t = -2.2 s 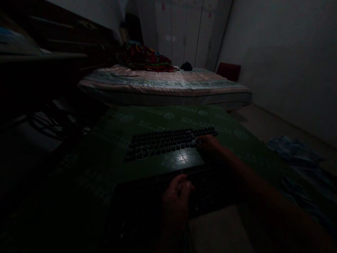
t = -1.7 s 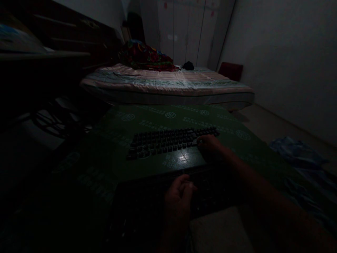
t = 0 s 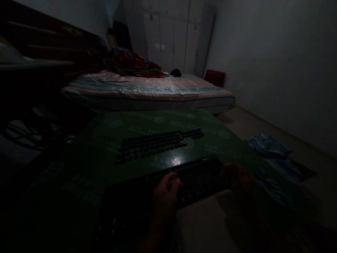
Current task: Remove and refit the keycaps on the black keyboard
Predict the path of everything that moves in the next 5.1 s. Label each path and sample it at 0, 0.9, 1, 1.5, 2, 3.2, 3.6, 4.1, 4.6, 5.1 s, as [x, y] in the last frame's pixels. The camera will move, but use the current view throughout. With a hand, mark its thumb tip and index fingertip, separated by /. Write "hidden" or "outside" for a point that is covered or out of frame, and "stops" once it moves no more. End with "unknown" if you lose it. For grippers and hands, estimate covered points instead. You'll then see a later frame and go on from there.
thin metal keycap prying tool: [223, 176] [220, 192] [220, 193] [220, 192] [220, 187] [210, 173] [215, 172] [206, 175] [205, 172] [208, 169]
left hand: [179, 178]/[178, 175] [181, 179]/[179, 175] [180, 179]/[179, 175] [181, 179]/[179, 175] [181, 179]/[180, 175] [182, 181]/[182, 176] [186, 182]/[186, 176] [195, 189]/[199, 186] [201, 185]/[204, 184] [203, 183]/[207, 180]
right hand: [232, 163]/[221, 170] [222, 187]/[218, 186] [222, 187]/[218, 186] [222, 187]/[218, 188] [222, 182]/[218, 185] [209, 170]/[207, 176] [214, 168]/[212, 175] [210, 176]/[209, 179] [206, 178]/[205, 182] [210, 173]/[207, 177]

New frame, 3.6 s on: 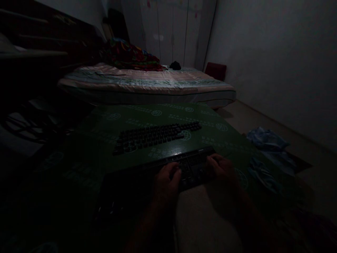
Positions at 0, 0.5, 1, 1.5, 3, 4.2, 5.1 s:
thin metal keycap prying tool: [209, 162] [200, 164] [199, 161] [201, 158] [208, 157] [209, 148] [209, 150]
left hand: [180, 170]/[181, 165] [189, 177]/[193, 174] [195, 174]/[198, 172] [197, 172]/[201, 169] [194, 166]/[194, 163] [201, 173]/[206, 170] [201, 174]/[204, 176]
right hand: [207, 157]/[206, 164] [204, 165]/[203, 168] [200, 166]/[199, 170] [203, 162]/[201, 166] [207, 166]/[206, 165] [205, 160]/[205, 163] [203, 165]/[202, 163]

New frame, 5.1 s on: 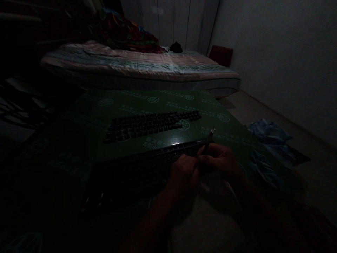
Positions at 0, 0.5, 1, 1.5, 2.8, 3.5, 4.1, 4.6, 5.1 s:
thin metal keycap prying tool: [207, 142] [202, 148] [200, 149] [203, 150] [204, 149] [213, 145] [212, 149] [217, 149] [201, 149]
left hand: [197, 167]/[201, 169] [196, 165]/[200, 163] [197, 163]/[200, 161] [198, 166]/[200, 166] [197, 168]/[199, 160] [197, 167]/[200, 161] [200, 177]/[203, 177] [191, 161]/[196, 161] [186, 155]/[190, 157]
right hand: [199, 158]/[199, 156] [200, 159]/[199, 157] [199, 159]/[197, 159] [201, 161]/[201, 162] [203, 146]/[200, 156] [213, 141]/[204, 154] [223, 139]/[212, 149] [223, 138]/[214, 150] [190, 161]/[188, 155]

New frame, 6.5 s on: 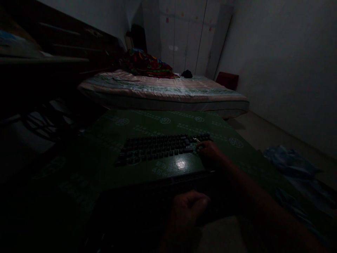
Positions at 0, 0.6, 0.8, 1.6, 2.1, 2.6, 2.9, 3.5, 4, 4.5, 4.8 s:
thin metal keycap prying tool: [198, 141] [198, 141] [199, 141] [197, 141] [198, 141] [218, 141] [237, 159] [243, 171] [236, 211] [235, 214] [251, 202]
left hand: [206, 200]/[209, 202] [208, 202]/[211, 204] [207, 202]/[211, 203] [208, 202]/[211, 205] [208, 203]/[212, 205] [207, 202]/[210, 204] [208, 201]/[211, 202] [202, 193]/[205, 195] [223, 222]/[228, 229] [218, 219]/[224, 228] [223, 213]/[225, 216]
right hand: [198, 151]/[196, 148] [198, 150]/[196, 148] [198, 150]/[197, 148] [198, 150]/[195, 147] [198, 151]/[196, 146] [222, 131]/[214, 140] [246, 144]/[234, 155] [236, 169]/[236, 177] [239, 201]/[237, 217] [242, 223]/[232, 211] [250, 202]/[245, 199]

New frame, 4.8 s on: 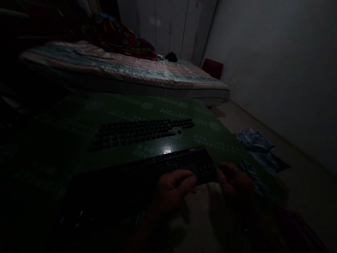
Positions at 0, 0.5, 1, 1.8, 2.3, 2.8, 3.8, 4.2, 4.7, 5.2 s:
thin metal keycap prying tool: [218, 171] [213, 161] [212, 161] [209, 160] [206, 160] [209, 165] [212, 163] [203, 148] [195, 135] [189, 128]
black keycap: hidden hidden hidden hidden hidden [203, 168] [199, 163] [196, 159] [192, 136] [185, 131]
left hand: [194, 179]/[196, 182] [191, 179]/[194, 182] [192, 180]/[196, 185] [194, 180]/[195, 178] [200, 173]/[201, 168] [200, 172]/[203, 168] [198, 164]/[198, 161] [196, 162]/[192, 160] [194, 158]/[190, 154] [193, 161]/[193, 160]
right hand: [217, 170]/[214, 170] [211, 162]/[209, 162] [210, 162]/[210, 162] [208, 159]/[206, 161] [207, 156]/[202, 163] [214, 157]/[209, 164] [222, 155]/[212, 161] [198, 163]/[193, 158] [193, 139]/[191, 137] [187, 133]/[184, 131]

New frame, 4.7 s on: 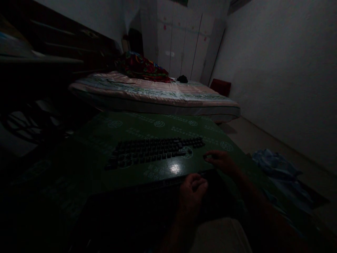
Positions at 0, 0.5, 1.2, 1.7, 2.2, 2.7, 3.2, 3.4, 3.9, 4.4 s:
thin metal keycap prying tool: [209, 156] [201, 147] [200, 147] [200, 147] [224, 150] [231, 183] [228, 186] [224, 190] [220, 190] [223, 188]
black keycap: [205, 157] [197, 150] stops
left hand: [208, 184]/[203, 179] [207, 187]/[207, 185] [207, 190]/[209, 188] [208, 191]/[209, 189] [209, 189]/[210, 187] [210, 189]/[211, 187] [211, 190]/[212, 189] [211, 190]/[212, 189] [210, 191]/[212, 189] [214, 197]/[217, 192]
right hand: [206, 161]/[203, 158] [199, 152]/[196, 150] [198, 153]/[195, 150] [197, 153]/[195, 150] [227, 142]/[220, 151] [233, 175]/[229, 184] [229, 184]/[226, 189] [225, 191]/[224, 194] [221, 196]/[224, 200] [224, 192]/[223, 196]

